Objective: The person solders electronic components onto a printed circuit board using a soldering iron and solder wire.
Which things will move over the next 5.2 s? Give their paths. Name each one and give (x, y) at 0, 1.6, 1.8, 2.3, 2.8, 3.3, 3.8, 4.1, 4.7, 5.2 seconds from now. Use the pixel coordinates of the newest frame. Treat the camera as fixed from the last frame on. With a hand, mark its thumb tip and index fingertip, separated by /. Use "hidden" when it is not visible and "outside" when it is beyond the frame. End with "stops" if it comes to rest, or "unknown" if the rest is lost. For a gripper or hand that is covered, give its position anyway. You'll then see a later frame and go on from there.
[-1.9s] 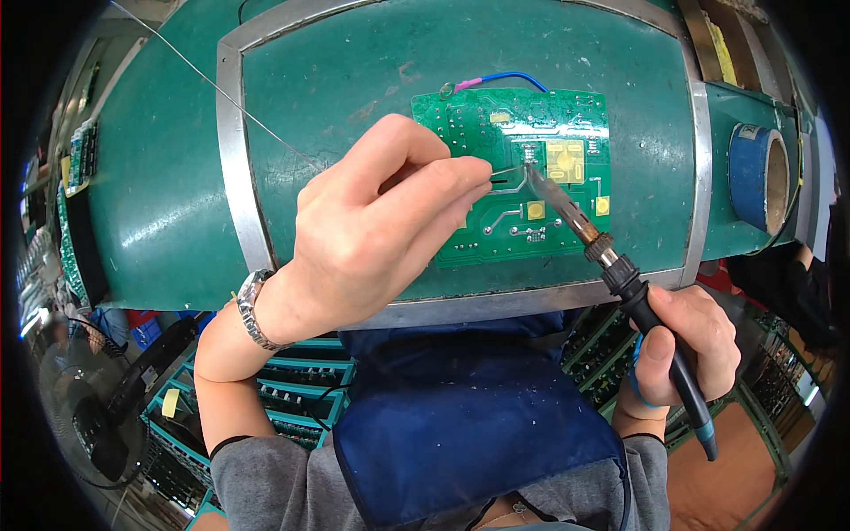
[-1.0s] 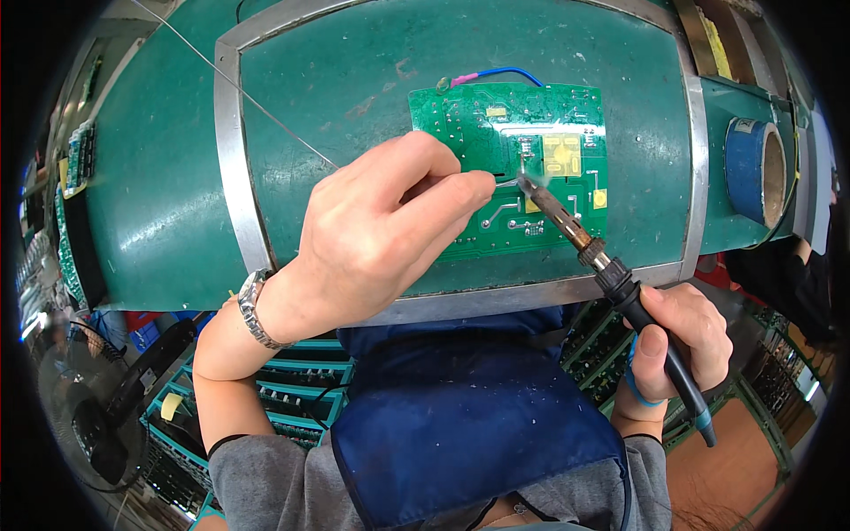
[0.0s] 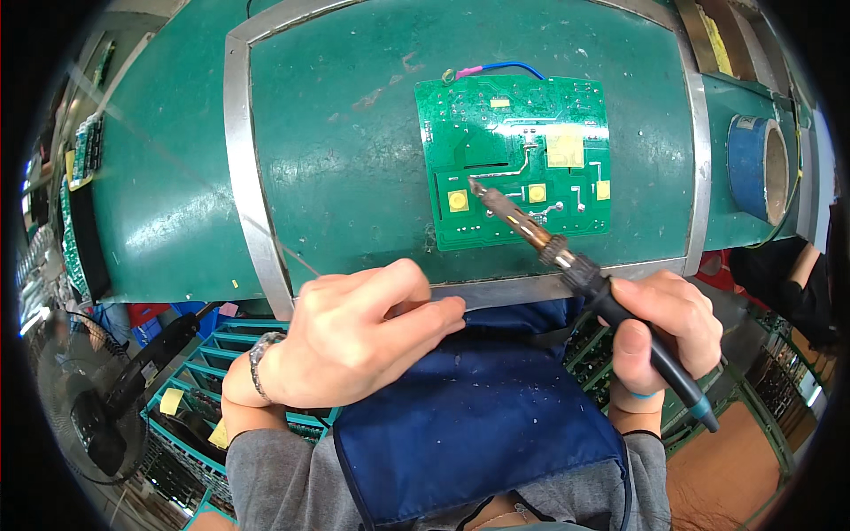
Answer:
black-handled soldering iron: (584, 277) (593, 296) (592, 304) (627, 321) (631, 316) (607, 306) (618, 320) (607, 309) (619, 305) (626, 302)
length of silver solder wire: (272, 235) (285, 188) (285, 190) (307, 213) (302, 210) (302, 206) (301, 207) (300, 200) (311, 186) (321, 172)
left hand: (429, 314)/(448, 299) (452, 236)/(470, 213) (451, 235)/(473, 213) (469, 320)/(495, 303) (465, 257)/(492, 240) (467, 248)/(492, 225) (456, 248)/(481, 226) (465, 249)/(497, 226) (480, 248)/(507, 227) (492, 246)/(520, 221)
right hand: (608, 322)/(624, 287) (609, 335)/(627, 304) (608, 344)/(628, 310) (642, 376)/(663, 332) (655, 363)/(666, 322) (622, 348)/(640, 315) (628, 363)/(647, 330) (622, 352)/(642, 318) (635, 349)/(652, 316) (644, 347)/(658, 312)

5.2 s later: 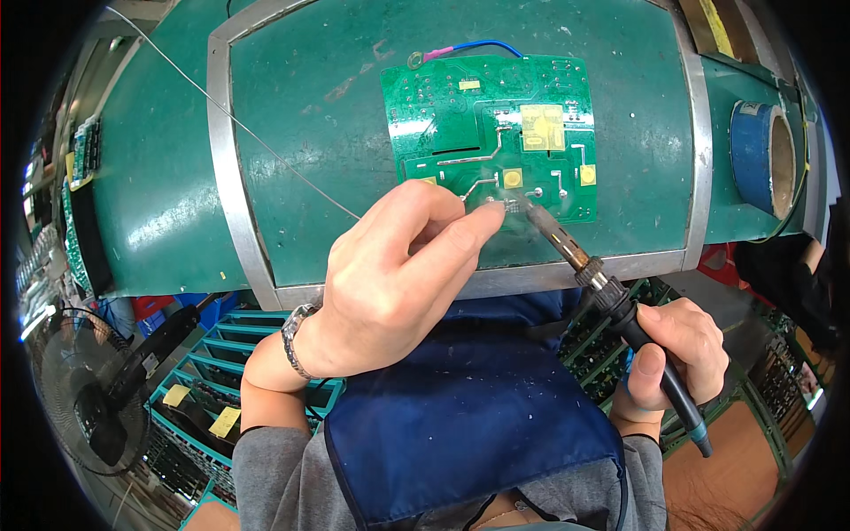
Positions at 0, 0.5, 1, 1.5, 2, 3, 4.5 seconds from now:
black-handled soldering iron: (612, 297) (616, 298) (626, 295) (628, 295) (639, 278) (647, 282) (668, 267)
length of silver solder wire: (290, 167) (291, 163) (301, 147) (306, 143) (312, 131) (324, 119) (315, 132)
left hand: (468, 236)/(493, 209) (467, 237)/(501, 212) (477, 222)/(509, 202) (489, 221)/(521, 204) (498, 210)/(531, 186) (510, 212)/(539, 192) (512, 178)/(543, 158)
right hand: (631, 348)/(649, 309) (637, 349)/(654, 310) (642, 347)/(660, 308) (646, 347)/(664, 305) (660, 330)/(672, 287) (668, 328)/(677, 290) (696, 315)/(699, 280)

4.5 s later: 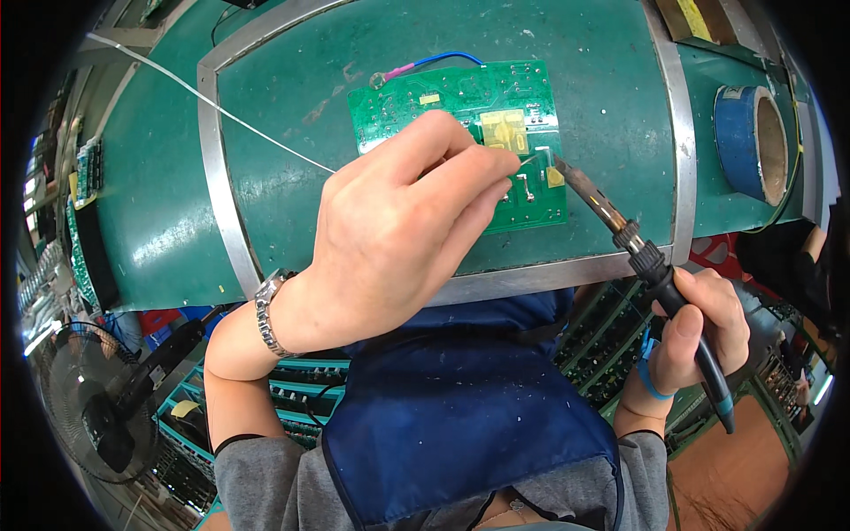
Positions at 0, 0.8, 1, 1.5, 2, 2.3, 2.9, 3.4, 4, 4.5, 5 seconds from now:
black-handled soldering iron: (649, 263) (642, 271) (660, 295) (637, 312) (628, 318) (703, 304) (773, 263) (666, 288) (660, 280) (660, 280) (755, 266)
length of silver solder wire: (292, 151) (307, 132) (304, 179) (316, 199) (321, 190) (321, 189) (327, 202) (322, 197) (330, 192) (333, 186) (264, 220)
left hand: (481, 183)/(508, 161) (492, 197)/(527, 175) (486, 251)/(523, 231) (481, 258)/(511, 236) (480, 243)/(516, 223) (483, 248)/(519, 227) (496, 282)/(528, 265) (491, 248)/(517, 227) (491, 244)/(523, 223) (492, 239)/(525, 218) (414, 238)/(430, 211)
right hand: (681, 311)/(685, 276) (669, 316)/(678, 282) (686, 345)/(692, 307) (664, 354)/(669, 319) (652, 365)/(658, 330) (737, 351)/(733, 313) (785, 311)/(791, 280) (692, 334)/(698, 288) (691, 320)/(694, 281) (689, 322)/(694, 278) (779, 316)/(779, 277)

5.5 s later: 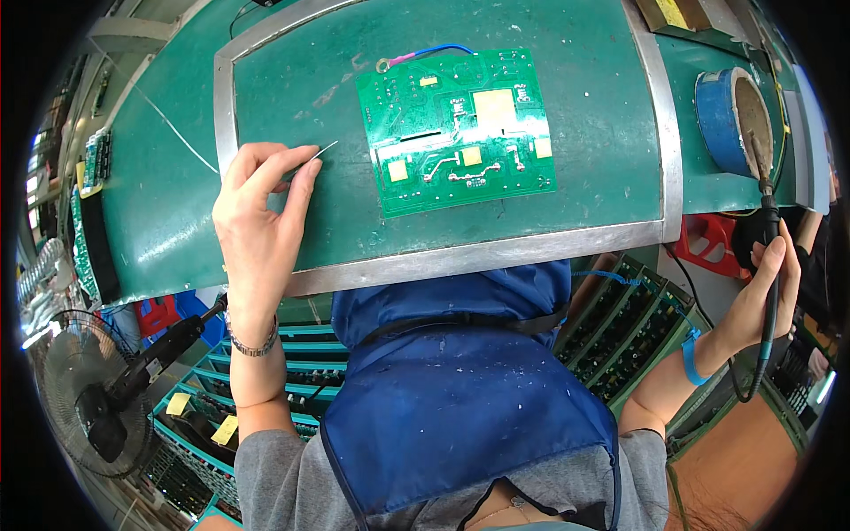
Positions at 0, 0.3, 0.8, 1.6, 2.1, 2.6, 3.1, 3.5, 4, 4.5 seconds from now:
black-handled soldering iron: (770, 220) (765, 227) (695, 231) (632, 278) (626, 282) (766, 220) (768, 216) (688, 189) (653, 164) (642, 168)
length of silver solder wire: (206, 163) (205, 181) (228, 151) (349, 158) (347, 154) (197, 186) (210, 150) stops
green printed circuit board with blue lead: (458, 127) (458, 127) (458, 127) (458, 127) (458, 127) (458, 127) (458, 127) (456, 131) (457, 130) (113, 47)
left hand: (310, 164)/(310, 146) (320, 159)/(320, 142) (358, 152)/(365, 126) (488, 214)/(515, 194) (484, 207)/(514, 187) (294, 166)/(295, 146) (342, 98)/(352, 70) (368, 81)/(382, 85) (366, 74)/(382, 78) unknown
right hand: (778, 240)/(780, 224) (777, 261)/(779, 244) (725, 273)/(719, 237) (672, 313)/(660, 288) (659, 319)/(655, 294) (773, 246)/(777, 232) (782, 254)/(781, 240) (727, 238)/(710, 199) (700, 209)/(672, 169) (684, 202)/(662, 173)

